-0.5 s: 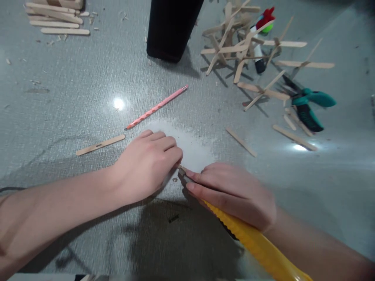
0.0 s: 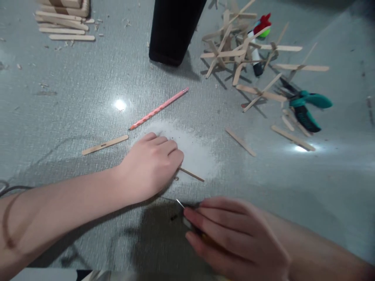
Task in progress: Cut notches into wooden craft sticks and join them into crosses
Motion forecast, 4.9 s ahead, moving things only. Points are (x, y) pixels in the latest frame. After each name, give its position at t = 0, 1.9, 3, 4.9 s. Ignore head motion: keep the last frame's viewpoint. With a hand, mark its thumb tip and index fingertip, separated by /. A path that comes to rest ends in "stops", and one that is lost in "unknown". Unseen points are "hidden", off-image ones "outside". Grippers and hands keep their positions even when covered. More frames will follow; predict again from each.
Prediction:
yellow and black utility knife: hidden hidden (292, 203) (248, 220)
left hand: (174, 161)/(171, 167) (170, 165)/(173, 180) (181, 176)/(170, 178) (184, 179)/(194, 161)

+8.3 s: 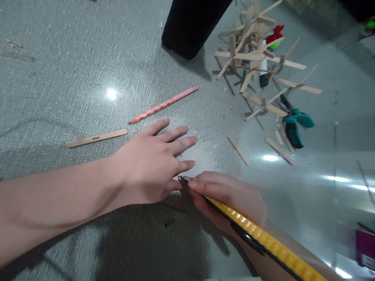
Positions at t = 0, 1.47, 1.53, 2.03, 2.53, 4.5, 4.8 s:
yellow and black utility knife: (258, 237) (246, 240) (247, 240) (254, 243) (253, 242) (365, 232) (349, 227)
wooden craft stick: (177, 177) (178, 177) (178, 177) (178, 176) (177, 177) (188, 187) (191, 186)
left hand: (181, 185)/(192, 166) (181, 184)/(192, 165) (181, 183)/(191, 166) (183, 183)/(191, 166) (181, 183)/(191, 166) (195, 207)/(196, 162) (191, 193)/(206, 162)
right hand: (192, 190)/(182, 198) (190, 193)/(180, 191) (189, 194)/(179, 191) (191, 193)/(183, 196) (188, 191)/(183, 202) (244, 182)/(248, 184) (231, 187)/(230, 194)

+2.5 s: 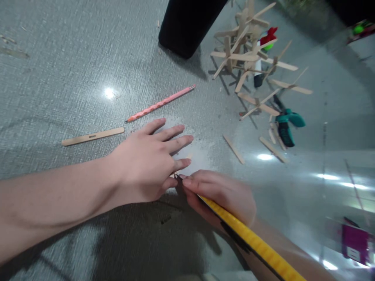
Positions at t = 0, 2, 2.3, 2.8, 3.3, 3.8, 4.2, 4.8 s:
yellow and black utility knife: (245, 236) (346, 223) (332, 219) (307, 210) (285, 207) (273, 209) (272, 214) (269, 213)
wooden craft stick: (174, 175) (185, 185) (187, 183) (187, 181) (184, 182) stops
left hand: (177, 181)/(188, 164) (191, 204)/(193, 160) (187, 191)/(202, 161) (188, 198)/(207, 162) (185, 199)/(204, 164) (183, 200)/(204, 164) (183, 198)/(205, 164) (184, 197)/(205, 164)
right hand: (184, 188)/(179, 199) (237, 179)/(241, 180) (225, 184)/(224, 191) (211, 185)/(210, 189) (207, 184)/(205, 191) (203, 188)/(200, 191) (204, 190)/(200, 193) (206, 192)/(202, 192)

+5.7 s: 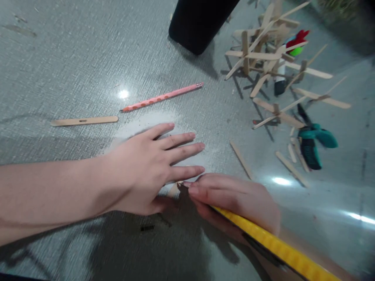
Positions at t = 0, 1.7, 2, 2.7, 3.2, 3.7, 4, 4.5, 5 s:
yellow and black utility knife: (267, 244) (267, 253) (261, 255) (294, 250) (340, 256) (342, 242) (324, 233) (332, 245) (338, 259)
wooden craft stick: (175, 187) (174, 188) (174, 187) (175, 185) (170, 182) (181, 180) (177, 183) (177, 183) (181, 176)
left hand: (176, 204)/(202, 170) (177, 205)/(202, 171) (177, 205)/(201, 170) (178, 211)/(201, 166) (166, 168)/(187, 175) (175, 171)/(169, 172) (173, 167)/(170, 171) (175, 175)/(172, 178) (168, 182)/(178, 186)
right hand: (193, 202)/(185, 210) (188, 201)/(183, 211) (190, 207)/(184, 215) (203, 200)/(198, 203) (218, 195)/(214, 201) (229, 188)/(222, 188) (219, 187)/(216, 185) (220, 190)/(220, 189) (228, 181)/(231, 184)

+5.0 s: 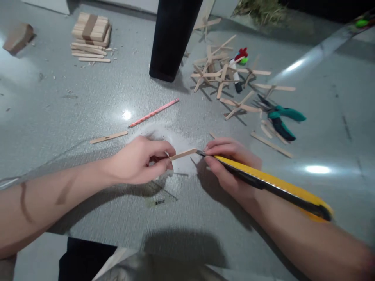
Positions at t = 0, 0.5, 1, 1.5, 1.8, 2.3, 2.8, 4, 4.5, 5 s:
yellow and black utility knife: (264, 181) (317, 204) (282, 215) (295, 218) (270, 233) (229, 221) (205, 226) (198, 221) (194, 219) hidden
wooden craft stick: (174, 158) (175, 153) (166, 161) (169, 159) (171, 165) stops
left hand: (167, 163)/(174, 164) (171, 165)/(190, 147) (169, 163)/(179, 151) (163, 155)/(167, 160) (160, 164)/(162, 168) (157, 162)/(158, 167) (144, 166)/(152, 170) (152, 164)/(155, 171) (151, 163)/(155, 169) (154, 163)/(157, 168)
right hand: (206, 157)/(205, 156) (223, 162)/(223, 167) (208, 175)/(206, 180) (213, 176)/(213, 181) (200, 184)/(200, 185) (186, 178)/(180, 178) (182, 194)/(172, 184) (174, 190)/(167, 186) (173, 188)/(164, 186) unknown

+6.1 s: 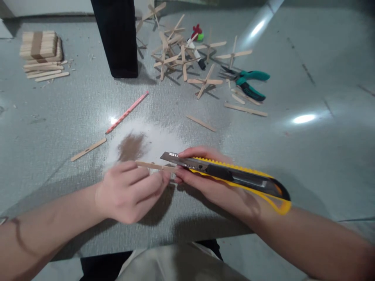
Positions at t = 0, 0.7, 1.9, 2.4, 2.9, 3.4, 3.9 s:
yellow and black utility knife: (226, 173) (232, 199) (215, 210) (212, 213) (216, 213) (220, 213) (230, 207)
wooden craft stick: (158, 167) (163, 158) (161, 157) (160, 160) (157, 163) (159, 162) (160, 159)
left hand: (163, 180)/(158, 190) (163, 169)/(166, 167) (167, 168)/(162, 169) (167, 171)/(166, 174) (168, 168)/(166, 171) (167, 172)/(165, 173) (167, 168)/(164, 167)
right hand: (175, 171)/(177, 160) (174, 178)/(181, 167) (171, 172)/(173, 179) (170, 173)/(174, 183) (171, 175)/(175, 181) (170, 178)/(173, 179) (172, 178)/(181, 173)

